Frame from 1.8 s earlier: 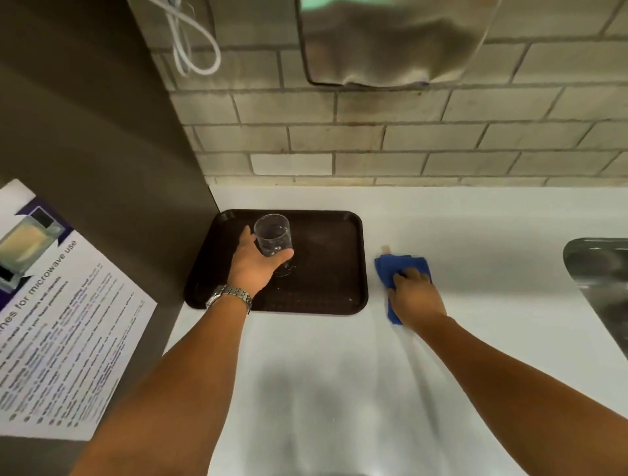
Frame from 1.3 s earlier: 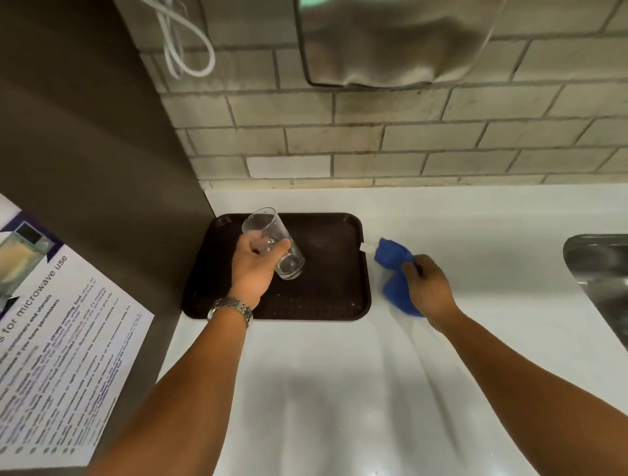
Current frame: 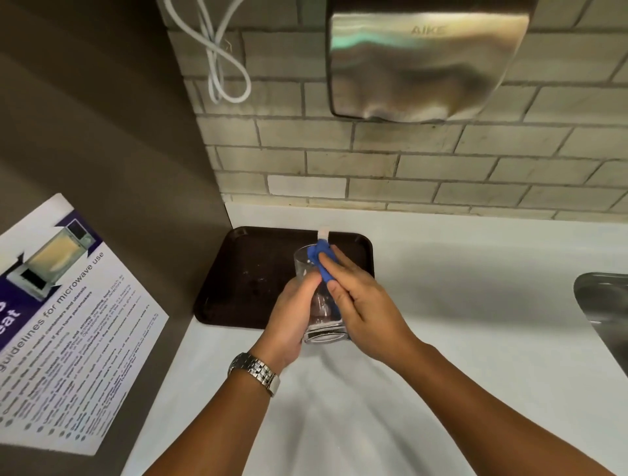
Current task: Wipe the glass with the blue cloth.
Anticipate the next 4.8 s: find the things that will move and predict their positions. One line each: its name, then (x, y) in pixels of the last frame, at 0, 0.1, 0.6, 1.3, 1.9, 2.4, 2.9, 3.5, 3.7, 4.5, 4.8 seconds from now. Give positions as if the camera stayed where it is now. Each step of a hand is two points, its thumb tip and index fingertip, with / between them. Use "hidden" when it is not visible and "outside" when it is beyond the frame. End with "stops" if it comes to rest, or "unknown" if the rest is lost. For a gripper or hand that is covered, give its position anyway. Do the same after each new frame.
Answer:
clear drinking glass: (320, 293) (320, 291) (320, 283) (313, 276) (310, 275) (311, 287) (324, 289) (324, 296) (322, 294) (325, 285) (310, 277)
blue cloth: (324, 264) (334, 275) (338, 276) (329, 285) (329, 289) (342, 306) (334, 253) (331, 257) (333, 260) (347, 280) (327, 276)
left hand: (323, 265)/(334, 270) (326, 265)/(328, 271) (329, 257)/(320, 261) (311, 250)/(331, 258) (302, 249)/(332, 263) (300, 259)/(333, 268) (325, 262)/(335, 266) (339, 277)/(319, 263) (337, 274)/(316, 259) (322, 263)/(329, 262) (310, 251)/(318, 253)
right hand: (333, 283)/(323, 254) (340, 276)/(331, 247) (343, 275)/(337, 243) (340, 293)/(331, 259) (336, 308)/(319, 277) (346, 282)/(329, 260) (341, 275)/(324, 243) (355, 280)/(325, 261) (352, 284)/(319, 261) (349, 273)/(342, 243) (332, 279)/(325, 247)

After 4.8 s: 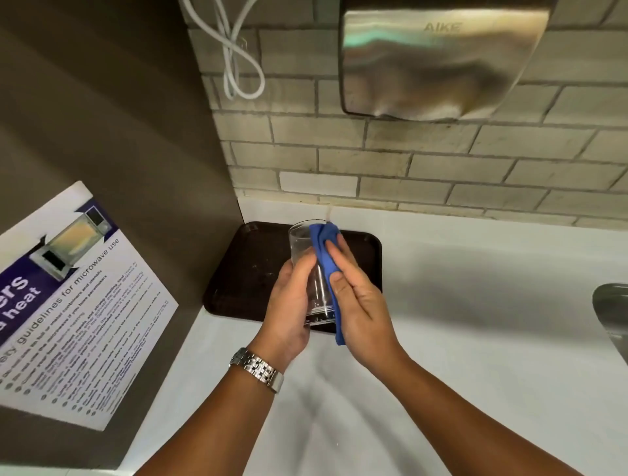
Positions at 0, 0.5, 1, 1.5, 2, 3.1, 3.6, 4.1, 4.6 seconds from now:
blue cloth: (331, 272) (338, 291) (324, 283) (344, 278) (332, 259) (325, 263) (342, 283) (349, 279) (341, 295)
left hand: (316, 247)/(324, 250) (306, 251)/(326, 257) (297, 257)/(334, 264) (306, 251)/(330, 256) (303, 253)/(338, 257) (304, 253)/(333, 257) (330, 264)/(327, 265) (334, 271)/(314, 261) (338, 266)/(310, 268)
right hand: (336, 276)/(330, 243) (341, 273)/(330, 248) (336, 305)/(326, 272) (348, 268)/(339, 239) (335, 264)/(331, 229) (341, 283)/(326, 253) (346, 266)/(333, 241) (353, 266)/(349, 237) (345, 275)/(333, 252)

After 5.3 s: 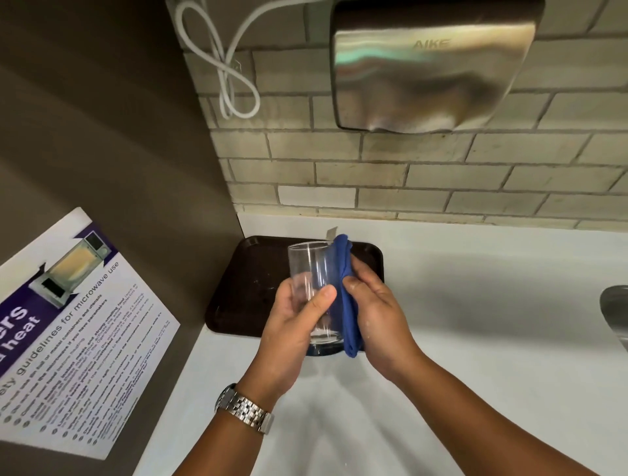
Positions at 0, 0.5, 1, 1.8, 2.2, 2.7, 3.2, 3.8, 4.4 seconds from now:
clear drinking glass: (317, 298) (311, 298) (314, 294) (299, 303) (302, 300) (296, 291) (311, 296) stops
blue cloth: (345, 295) (342, 296) (335, 290) (313, 295) (313, 288) (323, 306) (327, 296) (333, 316) (333, 302)
left hand: (332, 290)/(319, 278) (318, 288)/(315, 283) (322, 281)/(316, 284) (301, 275)/(329, 280) (295, 264)/(329, 272) (296, 261)/(326, 268) (318, 276)/(319, 284) (307, 277)/(320, 279) (317, 278)/(313, 287)
right hand: (346, 279)/(333, 254) (344, 281)/(332, 255) (337, 289)/(335, 254) (324, 306)/(309, 274) (324, 303)/(312, 269) (322, 285)/(305, 262) (324, 278)/(317, 250) (330, 277)/(311, 277) (332, 277)/(325, 252)

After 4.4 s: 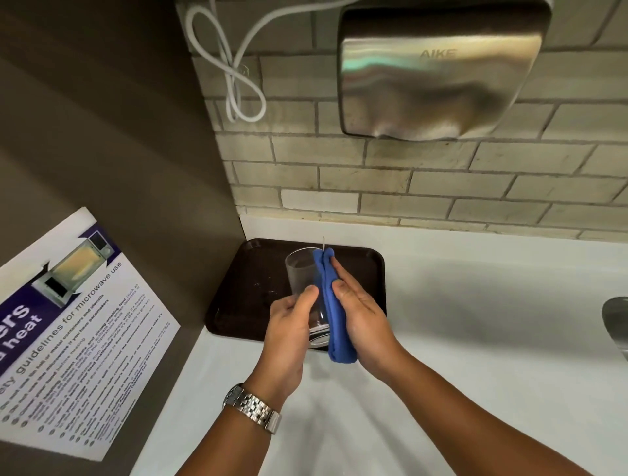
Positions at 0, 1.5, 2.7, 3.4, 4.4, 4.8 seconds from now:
clear drinking glass: (311, 297) (320, 299) (324, 301) (314, 291) (322, 309) (317, 295)
blue cloth: (335, 307) (338, 313) (340, 329) (333, 327) (316, 258) (336, 285)
left hand: (319, 283)/(314, 292) (297, 286)/(320, 295) (346, 297)/(314, 293) (299, 283)/(308, 271) (332, 294)/(325, 277) (310, 281)/(316, 279)
right hand: (334, 282)/(328, 257) (346, 278)/(324, 284) (347, 282)/(318, 292) (345, 291)/(323, 280) (323, 271)/(306, 265) (334, 273)/(331, 246)

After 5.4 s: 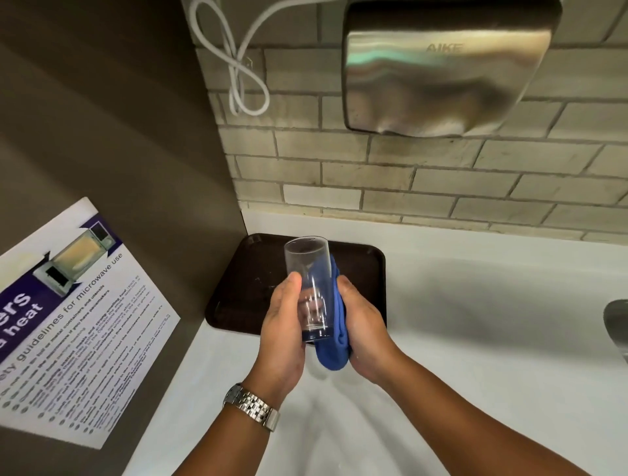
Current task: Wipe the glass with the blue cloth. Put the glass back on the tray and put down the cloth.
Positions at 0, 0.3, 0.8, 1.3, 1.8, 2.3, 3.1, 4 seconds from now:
clear drinking glass: (311, 289) (307, 290) (303, 295) (310, 287) (302, 300) (299, 269) stops
blue cloth: (334, 317) (334, 303) (329, 309) (333, 339) (338, 315) (345, 338) (351, 321) (426, 351)
left hand: (294, 276)/(310, 276) (320, 275)/(307, 281) (309, 274)/(316, 285) (317, 281)/(314, 273) (311, 300)/(305, 293) (312, 279)/(293, 270) (320, 303)/(349, 308) (417, 338)/(404, 326)
right hand: (335, 277)/(313, 282) (334, 277)/(319, 262) (326, 284)/(319, 260) (333, 299)/(312, 300) (352, 289)/(335, 287) (347, 310)/(341, 301) (360, 322)/(344, 298) (447, 345)/(443, 325)

